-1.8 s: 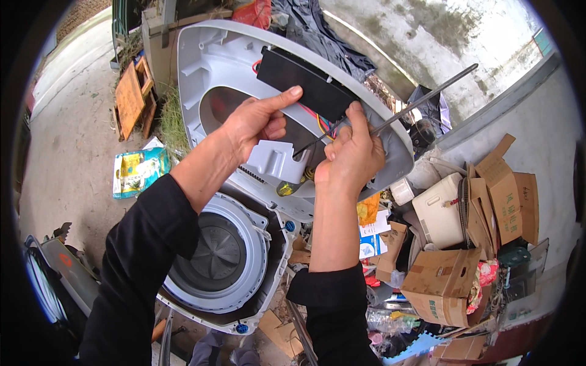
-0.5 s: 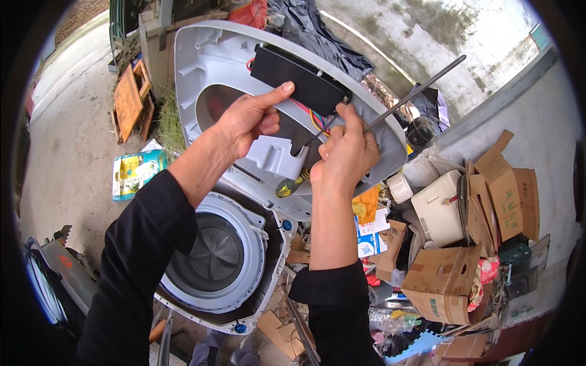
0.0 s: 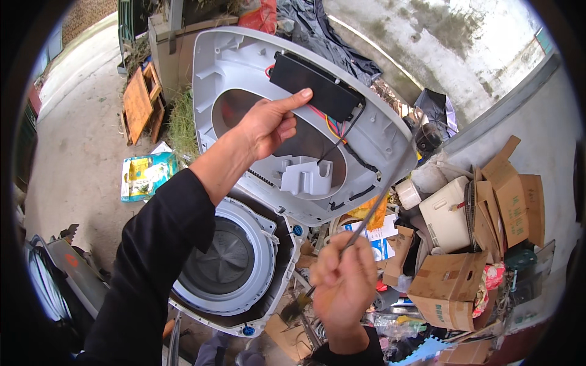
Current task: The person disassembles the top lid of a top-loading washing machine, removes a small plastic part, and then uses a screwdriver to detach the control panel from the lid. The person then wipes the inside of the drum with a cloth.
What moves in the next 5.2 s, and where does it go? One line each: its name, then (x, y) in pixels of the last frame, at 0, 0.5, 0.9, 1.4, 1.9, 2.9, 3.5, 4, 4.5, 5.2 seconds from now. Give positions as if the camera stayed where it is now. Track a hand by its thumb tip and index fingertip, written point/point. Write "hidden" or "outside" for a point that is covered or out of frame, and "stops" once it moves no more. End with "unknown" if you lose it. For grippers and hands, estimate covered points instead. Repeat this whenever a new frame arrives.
long screwdriver with black and yellow handle: (355, 234) (327, 225) (328, 219) (329, 215) (330, 215) (331, 217) (332, 217) (335, 218) (320, 231) (313, 232)
right hand: (351, 248)/(340, 234) (316, 237)/(315, 234) (318, 225)/(317, 225) (318, 223)/(319, 222) (319, 220)/(320, 219) (320, 224)/(326, 221) (325, 225)/(327, 225) (325, 224)/(331, 221) (331, 219)/(312, 213) (328, 206)/(307, 174)

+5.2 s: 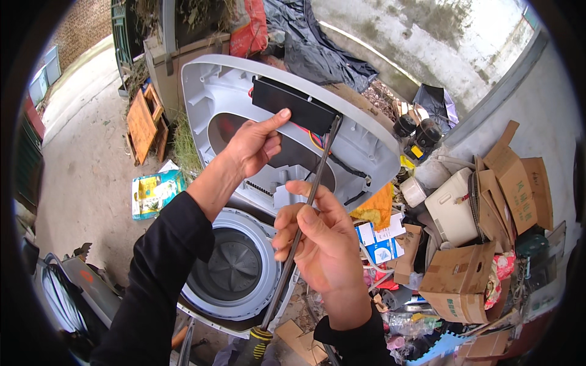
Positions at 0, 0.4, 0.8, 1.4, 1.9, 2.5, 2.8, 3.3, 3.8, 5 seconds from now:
left hand: (287, 111)/(269, 128) (287, 113)/(265, 130) (286, 113)/(264, 131) (282, 118)/(265, 135) (280, 120)/(264, 137) (288, 118)/(272, 133) (287, 118)/(267, 136) (288, 119)/(269, 138) (284, 120)/(265, 139) (287, 117)/(262, 138)
right hand: (309, 210)/(291, 182) (306, 216)/(295, 175) (319, 217)/(303, 170) (308, 246)/(290, 232) outside/(241, 362) outside/(241, 351) outside/(236, 359) outside/(237, 351) outside/(242, 352) (246, 353)/(241, 334)

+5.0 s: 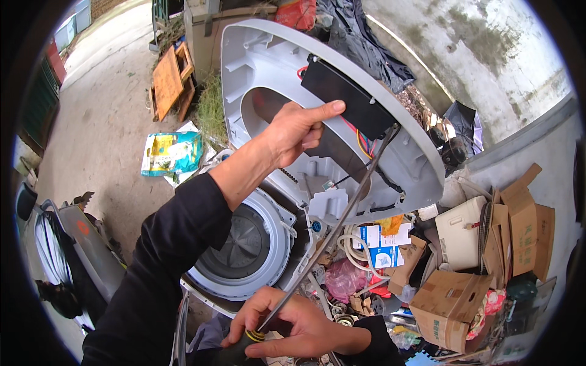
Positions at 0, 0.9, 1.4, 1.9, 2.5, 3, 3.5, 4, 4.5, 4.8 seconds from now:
grey washing machine lid with black control panel: (328, 133) (320, 121) (324, 121) (321, 123) (309, 124) stops
long screwdriver with black and yellow handle: (325, 242) (464, 156) (467, 133) (478, 116) (481, 118) (481, 116) (478, 119) stops
left hand: (339, 105)/(308, 121) (350, 106)/(329, 116) (299, 133)/(309, 134) (301, 77)/(303, 88) (319, 63)/(318, 65) (328, 59)/(320, 64) (324, 58)/(320, 62) (322, 65)/(295, 93) (324, 59)/(317, 101) (322, 61)/(327, 73)
right hand: (254, 352)/(250, 329) (434, 169)/(447, 150) (441, 163)/(445, 150) (443, 163)/(450, 149) (442, 164)/(449, 153) (441, 166)/(447, 151) stops

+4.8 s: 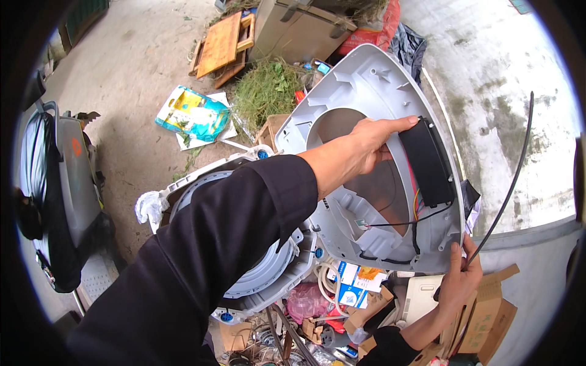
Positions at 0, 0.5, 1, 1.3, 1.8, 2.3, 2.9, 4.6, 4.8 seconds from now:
grey washing machine lid with black control panel: (375, 165) (379, 168) (379, 168) (379, 168) (380, 170) (381, 170) (381, 171) (388, 166) (389, 165)
long screwdriver with black and yellow handle: (498, 218) (384, 301) (324, 240) (327, 244) (336, 243) (336, 251) (364, 257) (328, 236) (336, 242)
right hand: (456, 246)/(465, 235) (399, 296)/(374, 294) (289, 274)/(286, 272) (299, 270)/(294, 268) (311, 265)/(306, 265) (317, 273)/(307, 272) (376, 275)/(343, 252) (367, 217)/(345, 186) (366, 219)/(347, 187)

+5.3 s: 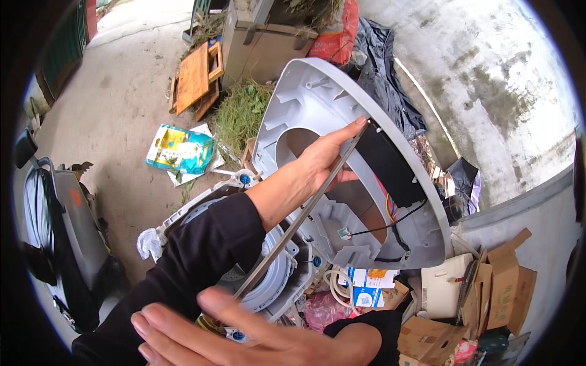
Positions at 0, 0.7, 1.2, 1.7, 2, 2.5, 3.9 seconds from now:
grey washing machine lid with black control panel: (354, 167) (353, 168) (355, 167) (356, 168) (347, 168) (356, 171) (368, 182)
long screwdriver with black and yellow handle: (275, 252) (273, 265) (276, 264) (269, 255) (239, 253) (243, 256) hidden
left hand: (362, 119)/(371, 130) (361, 117)/(370, 129) (363, 118)/(371, 131) (365, 118)/(374, 130) (358, 116)/(367, 130) (366, 118)/(374, 133) (345, 123)/(356, 127)
right hand: (189, 338)/(167, 336) outside outside/(181, 354) outside/(181, 338) (132, 359)/(119, 340) (139, 346)/(131, 316) unknown

